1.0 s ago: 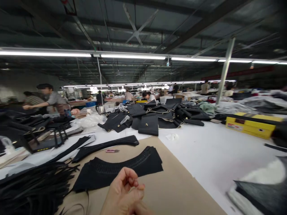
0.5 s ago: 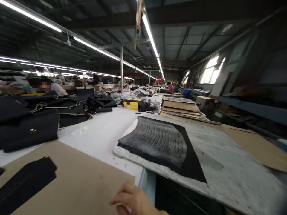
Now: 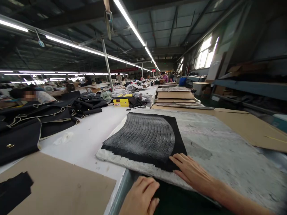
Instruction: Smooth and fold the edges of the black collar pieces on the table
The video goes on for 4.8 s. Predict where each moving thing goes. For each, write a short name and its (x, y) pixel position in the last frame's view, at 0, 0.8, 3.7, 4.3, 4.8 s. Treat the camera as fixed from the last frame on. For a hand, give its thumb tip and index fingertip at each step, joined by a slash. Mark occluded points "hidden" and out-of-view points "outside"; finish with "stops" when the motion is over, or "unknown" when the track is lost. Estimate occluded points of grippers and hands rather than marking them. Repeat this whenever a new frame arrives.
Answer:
black collar panel with gray glued edge: (178, 140) (178, 135) (98, 142) hidden hidden
left hand: (154, 192)/(164, 182) (161, 174)/(166, 164) (76, 132)/(67, 130) unknown
right hand: (177, 170)/(171, 161) (176, 157)/(177, 161) (67, 116)/(61, 118) unknown

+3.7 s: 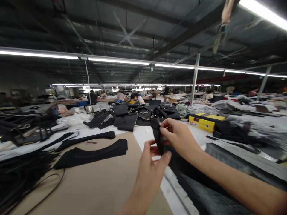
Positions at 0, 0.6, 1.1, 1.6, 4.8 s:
black collar panel with gray glued edge: (179, 167) outside outside outside outside
narrow black collar piece: (93, 156) (93, 156) (93, 156) (93, 156) (105, 155)
thin black strap: (53, 190) (53, 190) (53, 190) (49, 183) (37, 179)
left hand: (172, 151)/(162, 141) outside (18, 210)/(23, 207) (36, 190)/(40, 190) unknown
right hand: (164, 130)/(161, 130) (78, 197)/(69, 196) unknown

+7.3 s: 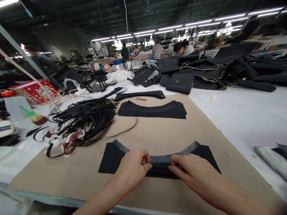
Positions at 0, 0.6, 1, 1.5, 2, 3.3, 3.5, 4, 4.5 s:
black collar panel with gray glued edge: (160, 162) (157, 163) (156, 163) (154, 164) (155, 163) (154, 164) (156, 164) (158, 161) (159, 159)
narrow black collar piece: (160, 171) (157, 169) (155, 169) (154, 170) (154, 169) (154, 170) (157, 170) (169, 169) (174, 169)
left hand: (148, 167)/(148, 168) (146, 160)/(146, 161) (145, 158)/(146, 160) (143, 158)/(145, 161) (145, 159)/(145, 161) (143, 159)/(143, 155) (147, 159)/(153, 155) (154, 170)/(166, 161) (155, 169)/(170, 161)
right hand: (174, 165)/(178, 174) (167, 159)/(170, 165) (166, 157)/(169, 164) (168, 159)/(166, 163) (166, 157)/(168, 163) (167, 160)/(165, 158) (168, 161)/(165, 155) (186, 155)/(191, 158) (189, 154)/(194, 160)

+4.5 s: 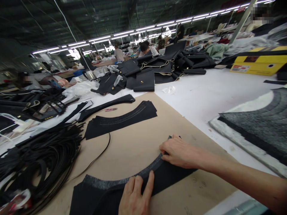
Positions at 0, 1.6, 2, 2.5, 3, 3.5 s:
black collar panel with gray glued edge: (141, 174) (146, 172) (141, 181) (133, 179) (134, 177) (137, 173)
narrow black collar piece: (156, 179) (160, 178) (145, 189) (129, 197) (129, 196) (118, 202)
left hand: (139, 190)/(151, 172) (149, 187)/(154, 171) (135, 197)/(142, 188) (100, 192)/(102, 184) (99, 189)/(100, 188) (101, 188)/(99, 184)

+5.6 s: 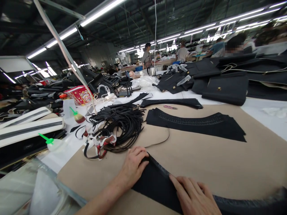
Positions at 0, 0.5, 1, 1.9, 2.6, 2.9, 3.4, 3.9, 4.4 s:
black collar panel with gray glued edge: (168, 185) (198, 200) (196, 198) (195, 197) (190, 192) (188, 190) (149, 186) (150, 186) (215, 200)
narrow black collar piece: (166, 193) (162, 194) (157, 190) (154, 190) (150, 189) (149, 188) (150, 190) (152, 191) (174, 200)
left hand: (146, 161)/(150, 158) (147, 158)/(153, 160) (148, 155)/(153, 159) (144, 155)/(151, 156) (140, 162)/(147, 159) (139, 163)/(148, 159) (139, 163)/(148, 158) (138, 163)/(147, 158) (142, 161)/(148, 162)

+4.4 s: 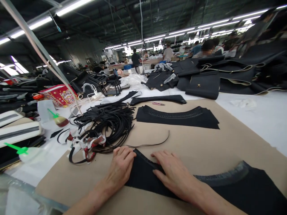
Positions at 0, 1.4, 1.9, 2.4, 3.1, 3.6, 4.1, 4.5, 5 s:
black collar panel with gray glued edge: (197, 181) (203, 183) (213, 186) (211, 185) (217, 185) (219, 186) (192, 191) (196, 196) (204, 199)
narrow black collar piece: (164, 188) (171, 191) (168, 186) (166, 179) (184, 195) (189, 201) (193, 200) (198, 205) (205, 208)
left hand: (133, 157)/(139, 157) (147, 167)/(159, 167) (153, 172)/(161, 170) (155, 172)/(164, 169) (153, 177)/(168, 174) (167, 178)/(180, 178) (172, 188)/(182, 181) (172, 191)/(184, 185) (175, 191)/(192, 184)
right hand: (158, 170)/(153, 158) (166, 172)/(161, 173) (173, 178)/(166, 177) (177, 180)/(168, 175) (181, 180)/(178, 182) (183, 181)/(180, 184) (192, 185)/(189, 189) (200, 187)/(198, 195) (208, 190)/(206, 195)

